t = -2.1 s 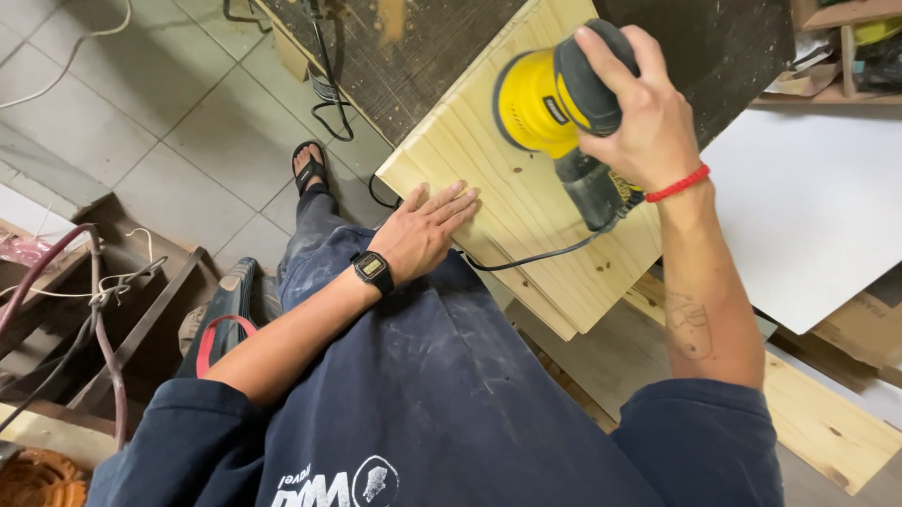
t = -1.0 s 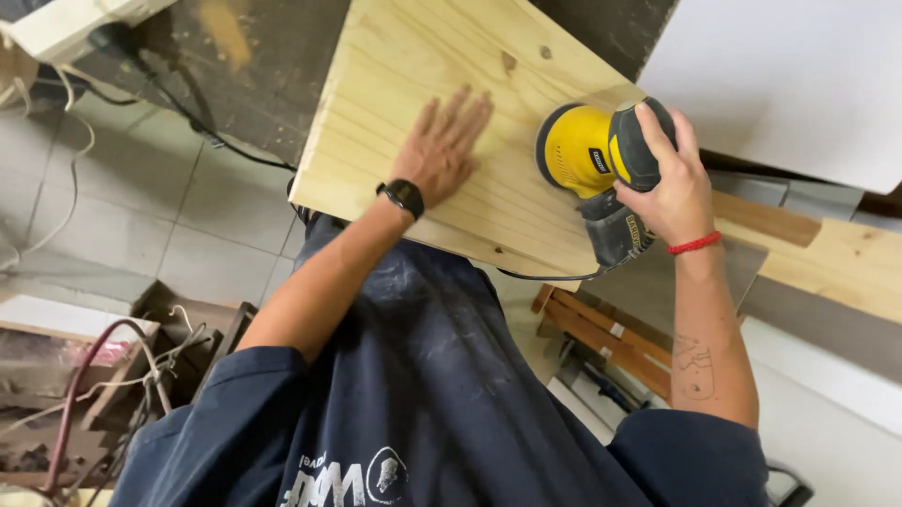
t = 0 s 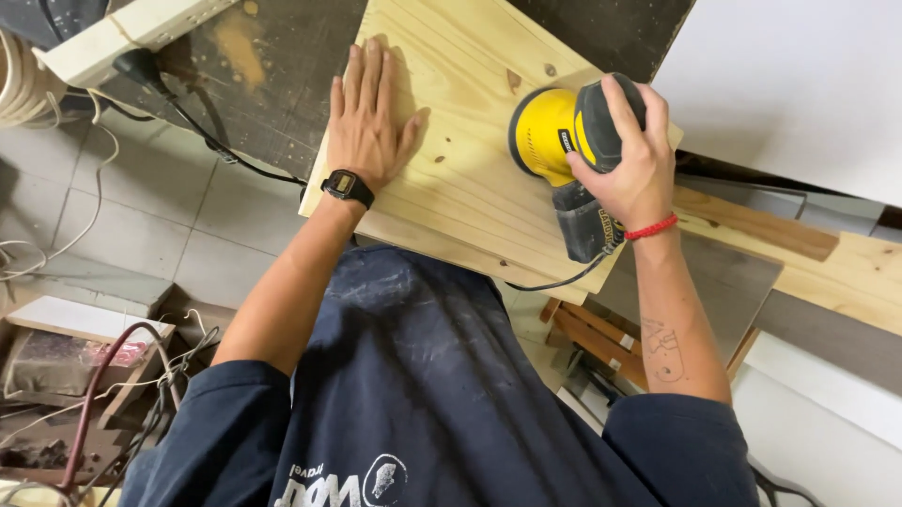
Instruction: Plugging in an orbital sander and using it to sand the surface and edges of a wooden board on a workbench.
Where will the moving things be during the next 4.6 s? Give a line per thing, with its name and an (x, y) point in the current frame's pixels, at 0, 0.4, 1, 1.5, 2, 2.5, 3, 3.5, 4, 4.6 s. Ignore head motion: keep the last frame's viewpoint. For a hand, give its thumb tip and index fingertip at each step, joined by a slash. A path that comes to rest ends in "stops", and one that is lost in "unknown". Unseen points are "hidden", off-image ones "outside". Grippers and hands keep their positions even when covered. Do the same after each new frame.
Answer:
yellow and black orbital sander: (571, 144) (536, 111) (470, 60) (422, 11) (524, 19) (584, 103) (526, 97) (454, 45) (451, 10) outside
left hand: (423, 111)/(386, 51) (419, 110)/(383, 50) (408, 109)/(372, 49) (407, 110)/(369, 49) (406, 105)/(369, 49) (400, 102)/(366, 47) (372, 103)/(347, 54) (376, 112)/(351, 59) (382, 114)/(357, 61) (380, 119)/(358, 59)
right hand: (577, 153)/(607, 80) (544, 124)/(559, 40) (481, 71)/outside outside (534, 1)/outside (599, 103)/(640, 17) (536, 102)/(557, 10) (474, 43)/outside (471, 10)/outside outside

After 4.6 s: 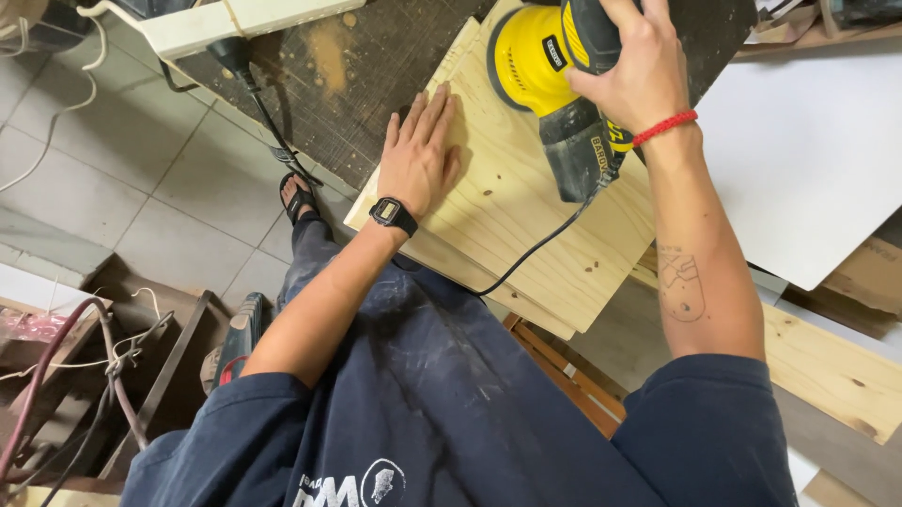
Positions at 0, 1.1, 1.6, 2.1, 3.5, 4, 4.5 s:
yellow and black orbital sander: (557, 68) (622, 159) (534, 138) (475, 184) (602, 310) (632, 337) (651, 341)
left hand: (455, 151)/(452, 95) (450, 134)/(445, 91) (408, 142)/(409, 110) (434, 125)/(440, 87) (496, 181)/(487, 121) stops
right hand: (577, 72)/outside (624, 168)/(683, 101) (524, 146)/(563, 72) (439, 203)/(463, 158) (567, 318)/(627, 302) (607, 343)/(664, 329) (636, 347)/(693, 330)

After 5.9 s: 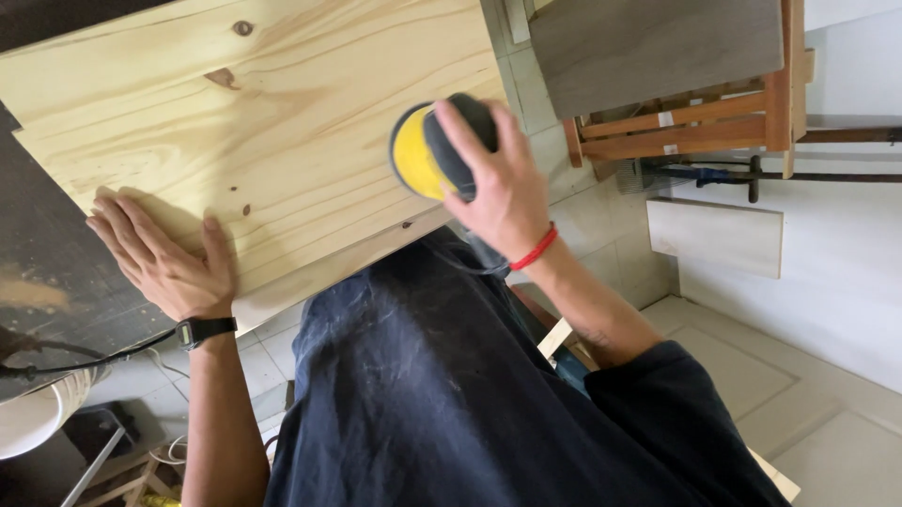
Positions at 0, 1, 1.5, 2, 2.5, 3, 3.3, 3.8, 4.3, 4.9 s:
yellow and black orbital sander: (444, 152) (482, 9) (379, 38) (268, 68) (151, 101) (128, 173) (224, 132) (366, 86) (502, 80) (509, 75)
left hand: (209, 212)/(117, 198) (212, 217)/(113, 198) (209, 215)/(113, 196) (186, 229)/(92, 213) (143, 270)/(91, 231) (142, 273)/(93, 234) (152, 260)/(97, 230) (173, 235)/(105, 218) (167, 236)/(103, 221) (164, 237)/(100, 222)
right hand: (439, 180)/(443, 110) outside unknown

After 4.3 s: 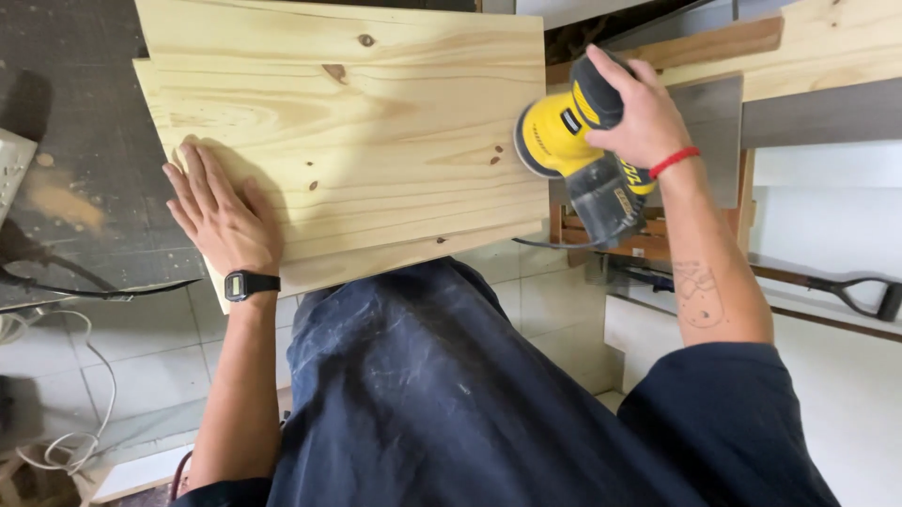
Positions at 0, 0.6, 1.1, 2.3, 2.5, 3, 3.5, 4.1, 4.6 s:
yellow and black orbital sander: (581, 134) (587, 131) (565, 122) (274, 132) (209, 144) (151, 213) (217, 277) (336, 147) (321, 184)
left hand: (249, 180)/(199, 147) (248, 179)/(199, 147) (249, 180)/(201, 149) (218, 272)/(172, 246) (197, 294)/(162, 271) (132, 317)/(113, 291) (86, 312)/(77, 280) (148, 290)/(126, 265) (147, 305)/(146, 280)
right hand: (596, 137)/(593, 49) (602, 130)/(592, 44) (585, 136)/(577, 44) (288, 137)/(208, 48) (226, 151)/(126, 69) (187, 225)/(63, 177) (255, 305)/(141, 284) (350, 157)/(309, 69) (331, 210)/(307, 124)

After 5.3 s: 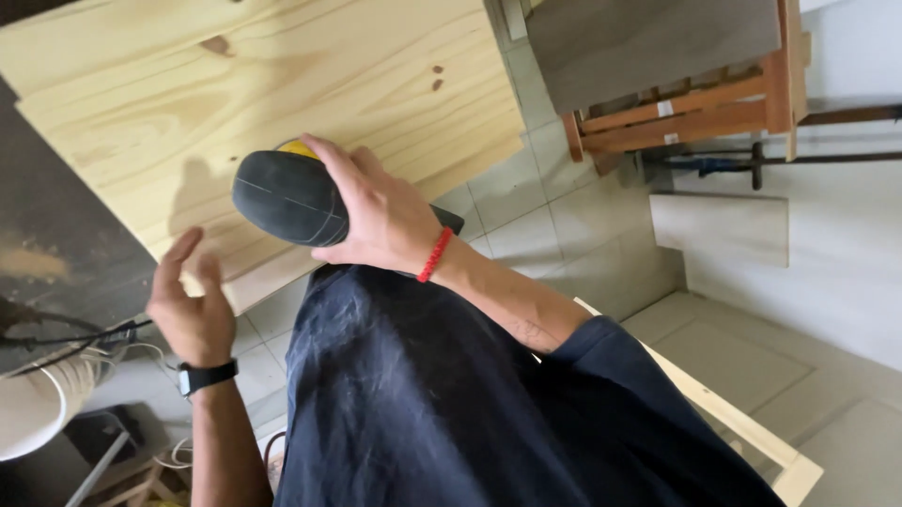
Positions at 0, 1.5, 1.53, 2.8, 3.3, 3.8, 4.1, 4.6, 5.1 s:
yellow and black orbital sander: (299, 194) (531, 112) (531, 111) (549, 96) (558, 134) (542, 130) (558, 87) (458, 104) (416, 132)
pine board with small dark knots: (271, 101) (271, 101) (271, 101) (220, 48) outside outside outside stops
left hand: (203, 254)/(195, 232) (259, 25)/outside (296, 29)/outside (365, 151)/(303, 52) (259, 47)/outside unknown
right hand: (315, 254)/(307, 142) (543, 159)/(558, 94) (543, 158)/(558, 93) (556, 133)/(578, 81) (565, 173)/(584, 131) (549, 175)/(567, 124) (564, 129)/(583, 85) (489, 138)/(485, 78) (447, 165)/(436, 105)

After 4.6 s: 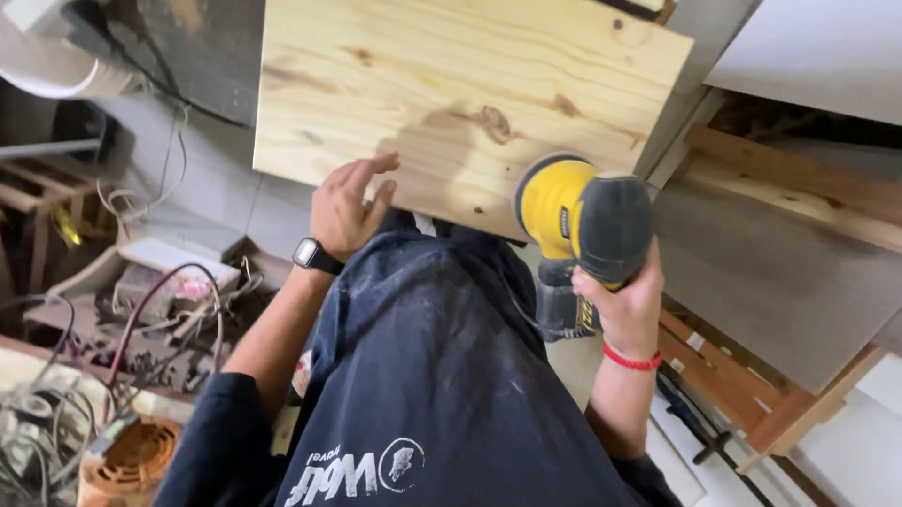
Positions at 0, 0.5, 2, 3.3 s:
yellow and black orbital sander: (578, 228) (530, 210) (578, 231) (633, 253)
left hand: (397, 190)/(401, 166) (383, 228)/(390, 218) (347, 281)/(345, 274) (351, 280)/(350, 274)
right hand: (572, 272)/(614, 233) (525, 254)/(563, 209) (616, 276)/(617, 253) (670, 297)/(670, 261)

